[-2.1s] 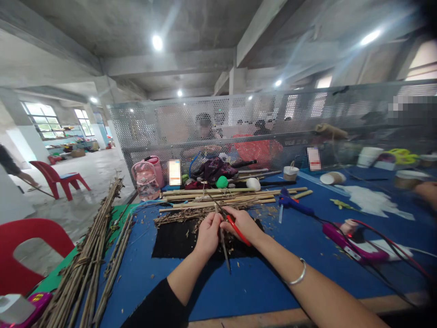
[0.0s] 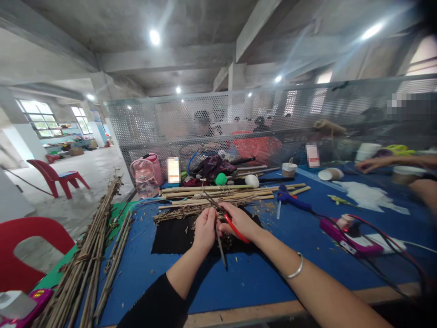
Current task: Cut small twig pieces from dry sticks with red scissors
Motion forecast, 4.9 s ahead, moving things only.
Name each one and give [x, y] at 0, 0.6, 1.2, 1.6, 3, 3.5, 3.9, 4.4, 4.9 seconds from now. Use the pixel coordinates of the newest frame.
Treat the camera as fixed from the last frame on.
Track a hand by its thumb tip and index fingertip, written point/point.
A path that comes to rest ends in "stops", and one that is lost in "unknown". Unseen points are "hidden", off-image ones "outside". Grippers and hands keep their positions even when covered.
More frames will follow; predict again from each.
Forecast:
left hand: [214, 207]/[217, 217] [218, 209]/[221, 208] [219, 210]/[221, 213] [217, 210]/[215, 221] [213, 208]/[220, 216] stops

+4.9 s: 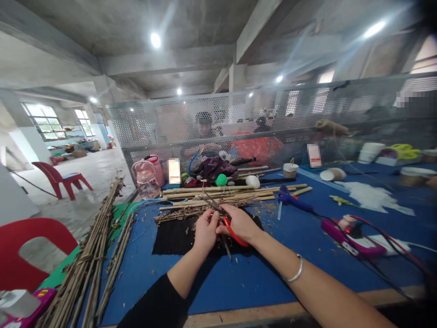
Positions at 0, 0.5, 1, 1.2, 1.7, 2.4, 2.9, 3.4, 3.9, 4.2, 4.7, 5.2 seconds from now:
short dry twig: [225, 241] [220, 239] [219, 236] [221, 230] [218, 227] [223, 231] [221, 233] [225, 237] stops
left hand: [220, 212]/[221, 216] [219, 212]/[220, 218] [217, 210]/[218, 213] [214, 207]/[217, 208] [208, 207]/[212, 216] [217, 207]/[218, 209] [218, 209]/[220, 212] [222, 212]/[225, 216] stops
right hand: [216, 230]/[216, 209] [219, 230]/[218, 212] [221, 224]/[221, 210] [215, 224]/[214, 208] [219, 224]/[218, 202] [217, 219]/[217, 198] [217, 225]/[216, 205] [217, 223]/[216, 208] [217, 223]/[218, 212] [217, 223]/[217, 204] stops

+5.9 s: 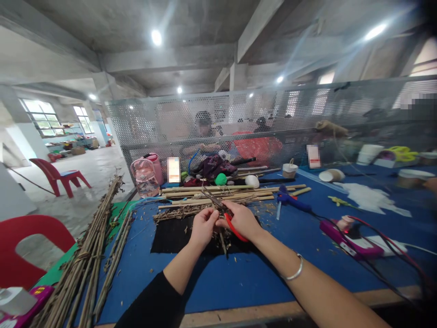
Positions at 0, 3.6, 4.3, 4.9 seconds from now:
scissors with red and yellow handles: [225, 214] [237, 218] [234, 208] [223, 215]
short dry twig: [221, 236] [206, 232] [210, 230] [216, 234]
left hand: [219, 211]/[218, 216] [207, 204]/[207, 212] [207, 203]/[211, 206] [215, 209]/[215, 213]
right hand: [217, 221]/[218, 203] [222, 304]/[209, 304] [232, 211]/[229, 201] [215, 223]/[217, 205]

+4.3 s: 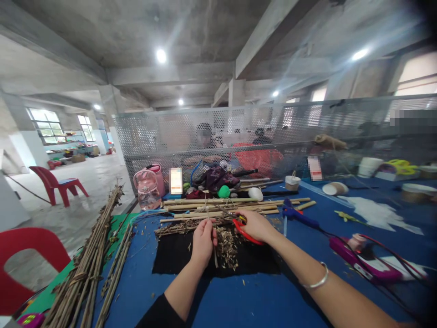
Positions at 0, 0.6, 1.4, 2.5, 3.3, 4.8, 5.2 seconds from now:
scissors with red and yellow handles: [238, 223] [229, 231] [228, 232] [229, 232] [228, 231] [229, 233] [233, 231]
short dry twig: [214, 248] [222, 252] [226, 253] [227, 252] [227, 256] [231, 260] [227, 258]
left hand: [211, 218]/[215, 221] [220, 225]/[219, 228] [224, 227]/[223, 230] [225, 227]/[225, 227] stops
right hand: [237, 226]/[232, 215] [220, 239]/[221, 220] [217, 238]/[218, 215] [219, 241]/[220, 223] [218, 243]/[218, 216] [221, 241]/[219, 222] [222, 235]/[220, 228]

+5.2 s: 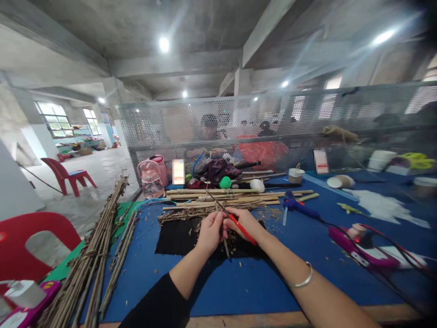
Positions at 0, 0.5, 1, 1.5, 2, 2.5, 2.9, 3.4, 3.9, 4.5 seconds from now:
left hand: [223, 211]/[226, 217] [222, 212]/[227, 221] [220, 211]/[222, 221] [217, 212]/[223, 217] [223, 214]/[223, 220] [225, 214]/[225, 221] [224, 214]/[225, 221] [224, 214]/[222, 221] [224, 216]/[222, 225] [217, 212]/[221, 219]
right hand: [222, 221]/[219, 215] [218, 228]/[219, 206] [218, 227]/[218, 213] [219, 223]/[219, 214] [220, 230]/[220, 207] [219, 228]/[220, 206] [221, 228]/[221, 208] [221, 223]/[221, 213] [220, 229]/[221, 204] [218, 229]/[219, 204]

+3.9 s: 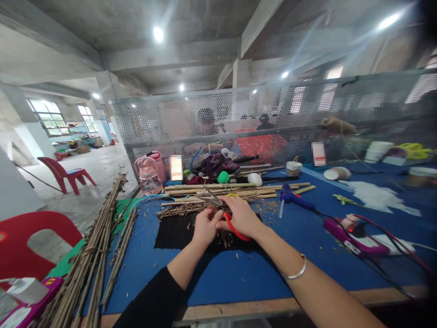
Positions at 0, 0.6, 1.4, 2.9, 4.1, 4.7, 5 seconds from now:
scissors with red and yellow handles: [226, 214] [225, 212] [225, 214] [244, 194] [249, 198] [247, 201] [242, 200]
short dry twig: [220, 233] [216, 239] [219, 239] [197, 210] [238, 224] [222, 193] hidden
left hand: [222, 211]/[220, 220] [214, 208]/[219, 214] [216, 208]/[219, 216] [199, 212]/[199, 214] [231, 225]/[235, 227] [222, 191]/[219, 193] unknown
right hand: [218, 224]/[219, 200] [216, 224]/[217, 199] [216, 224]/[217, 202] [246, 188]/[235, 193] [247, 204]/[242, 200] [243, 204]/[240, 195] [234, 198]/[236, 194]

